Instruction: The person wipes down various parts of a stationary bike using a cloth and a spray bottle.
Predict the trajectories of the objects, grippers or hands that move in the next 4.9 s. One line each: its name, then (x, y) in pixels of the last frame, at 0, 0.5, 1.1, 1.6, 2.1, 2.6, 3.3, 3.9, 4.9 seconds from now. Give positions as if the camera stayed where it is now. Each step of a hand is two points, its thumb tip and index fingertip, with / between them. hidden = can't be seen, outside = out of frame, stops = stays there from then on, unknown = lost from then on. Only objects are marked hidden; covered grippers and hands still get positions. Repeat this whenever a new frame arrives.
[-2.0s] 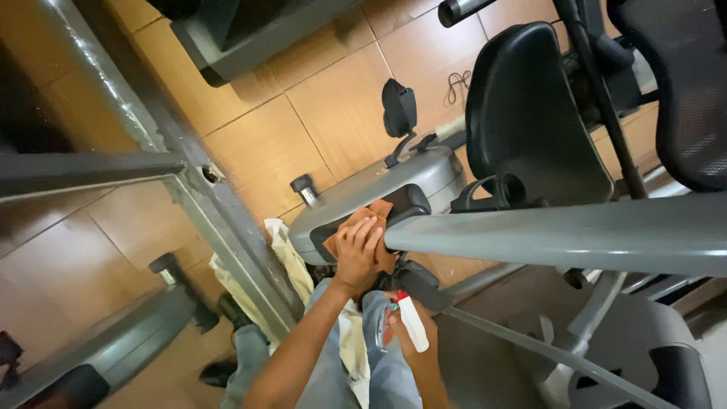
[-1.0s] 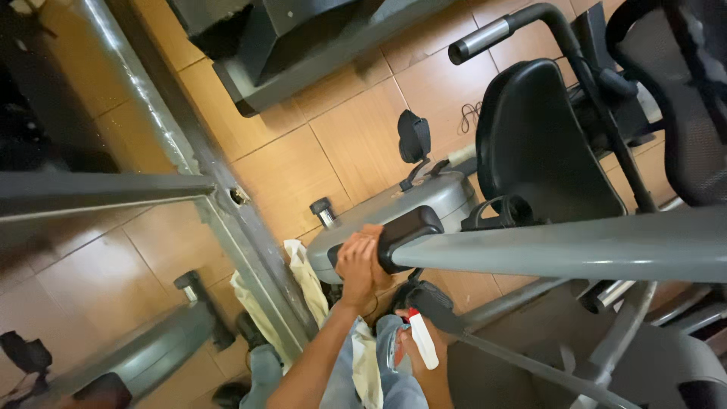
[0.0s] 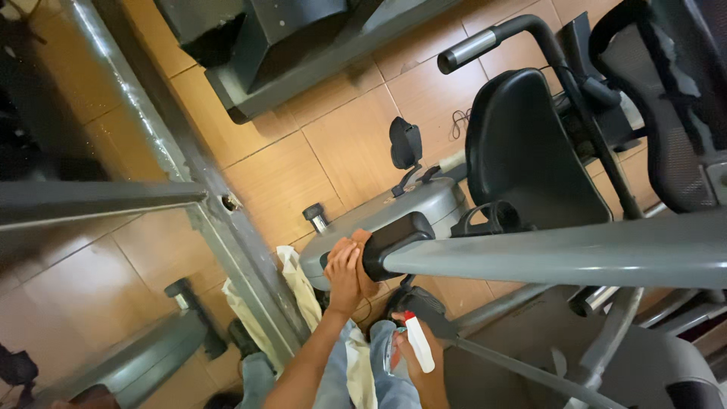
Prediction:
orange-brown cloth: (357, 256) (369, 262) (371, 266) (373, 266) (373, 264) (374, 264) (371, 265) (357, 261) (368, 265)
left hand: (367, 271)/(358, 249) (387, 301)/(375, 257) (365, 273)/(368, 250) (366, 275)/(368, 251) (368, 273)/(372, 252) (366, 269)/(372, 249) (368, 272)/(371, 257) (367, 281)/(358, 260) (368, 276)/(368, 253)

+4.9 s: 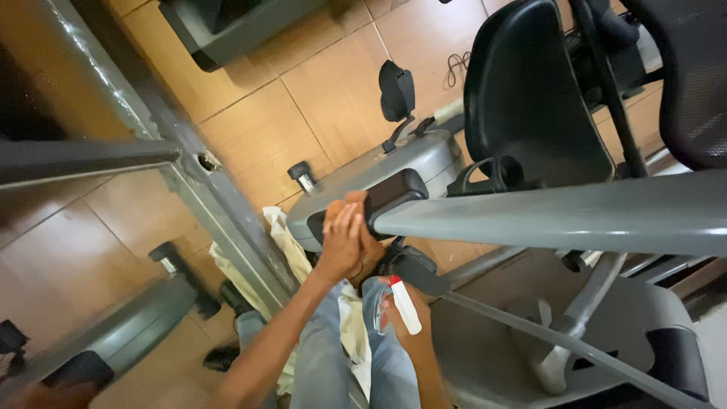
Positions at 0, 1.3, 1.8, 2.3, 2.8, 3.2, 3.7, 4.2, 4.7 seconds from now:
orange-brown cloth: (358, 227) (345, 225) (330, 226) (316, 227) (367, 217) (355, 226) (320, 227) (393, 212) (390, 224)
left hand: (359, 238)/(358, 215) (350, 240)/(349, 228) (335, 241)/(336, 234) (326, 242)/(319, 225) (378, 237)/(382, 222) (359, 238)/(362, 223) (335, 246)/(322, 215) (409, 245)/(419, 191) (408, 253)/(417, 186)

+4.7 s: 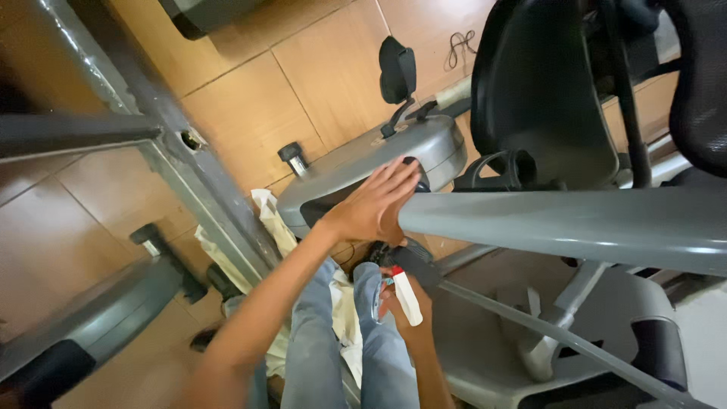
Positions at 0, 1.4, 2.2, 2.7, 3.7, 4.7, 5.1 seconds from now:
orange-brown cloth: (390, 216) (378, 211) (400, 178) (375, 206) (397, 172) (353, 227) (401, 171)
left hand: (407, 246)/(420, 176) (422, 184)/(419, 159) (443, 172)/(435, 153) (407, 187)/(408, 162) (440, 173)/(437, 173) (384, 202)/(387, 174) (438, 179)/(424, 178)

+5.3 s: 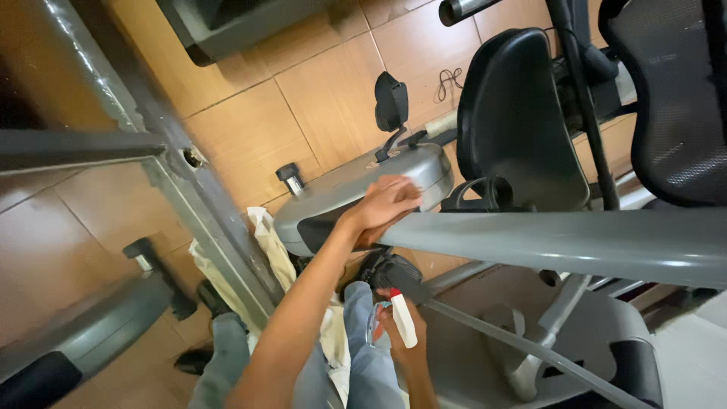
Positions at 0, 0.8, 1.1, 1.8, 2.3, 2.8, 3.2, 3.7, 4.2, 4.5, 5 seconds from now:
orange-brown cloth: (384, 207) (386, 203) (342, 237) (350, 222) (340, 213) (344, 217) (346, 221) (391, 178) (363, 196) (372, 190) (398, 183)
spray bottle with white and red trigger head: (396, 318) (393, 313) (383, 317) (395, 312) (390, 303) (385, 287) (384, 292) (387, 303) (391, 296) (416, 274) (426, 282)
left hand: (421, 197)/(413, 181) (419, 194)/(409, 175) (358, 230)/(362, 204) (348, 191)/(380, 194) (311, 184)/(358, 179) (309, 189)/(364, 190) (310, 194)/(359, 193) (416, 188)/(418, 201) (388, 208)/(399, 187) (394, 197)/(405, 184) (429, 197)/(431, 194)
right hand: (382, 311)/(380, 294) (381, 306)/(377, 295) (371, 309)/(365, 292) (381, 300)/(376, 283) (376, 291)/(371, 277) (369, 276)/(367, 268) (368, 284)/(365, 272) (370, 299)/(367, 284) (378, 292)/(379, 273) (413, 293)/(412, 267) unknown

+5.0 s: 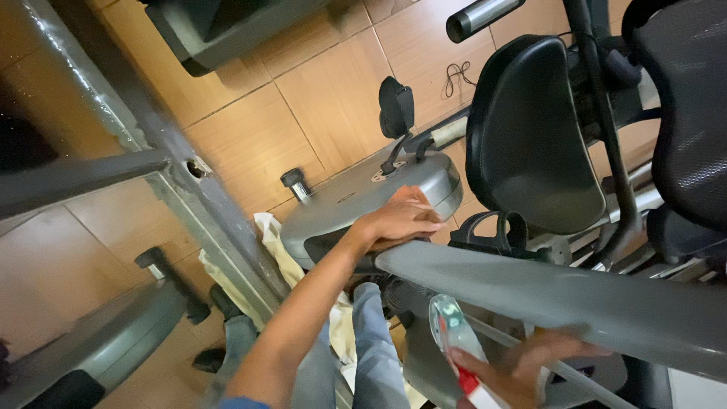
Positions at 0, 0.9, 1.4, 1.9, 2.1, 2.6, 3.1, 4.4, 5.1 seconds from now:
orange-brown cloth: (407, 208) (403, 200) (385, 221) (361, 236) (354, 237) (389, 217) (382, 220) (358, 228) (392, 214)
spray bottle with white and red trigger head: (438, 335) (455, 342) (455, 342) (456, 337) stops
left hand: (439, 225)/(441, 217) (426, 214)/(427, 217) (414, 231)/(420, 209) (383, 249)/(392, 221) (372, 250)/(381, 226) (415, 224)/(422, 214) (412, 228)/(423, 211) (382, 223)/(392, 206) (412, 214)/(424, 206)

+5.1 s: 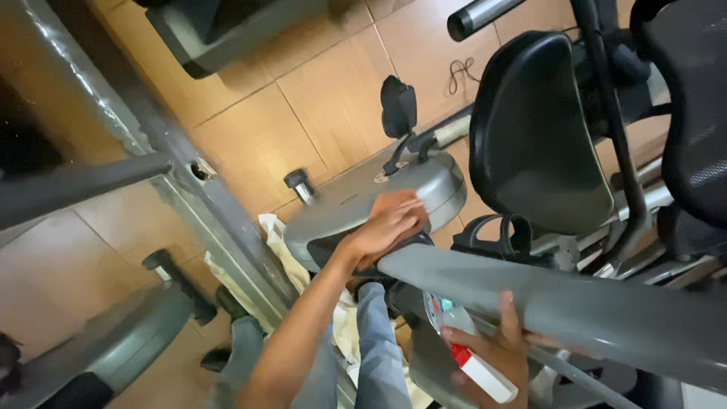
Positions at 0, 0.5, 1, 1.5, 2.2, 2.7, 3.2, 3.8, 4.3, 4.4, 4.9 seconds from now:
orange-brown cloth: (394, 216) (361, 236) (368, 237) (376, 232) (350, 258) (312, 258) (364, 255) (312, 257) (405, 217) (405, 215) (330, 257)
left hand: (414, 216)/(426, 208) (384, 243)/(394, 225) (388, 246)/(399, 226) (410, 236)/(418, 223) (363, 272)/(366, 247) (314, 265)/(322, 247) (379, 270)/(383, 247) (313, 262)/(318, 244) (417, 222)/(421, 227) (425, 221)/(421, 232) (340, 272)/(345, 244)
right hand: (455, 362)/(475, 328) (448, 367)/(445, 338) (443, 369)/(436, 332) (447, 364)/(439, 327) (449, 364)/(443, 329) (452, 373)/(442, 331) (451, 364)/(443, 326) (448, 364)/(442, 326) stops

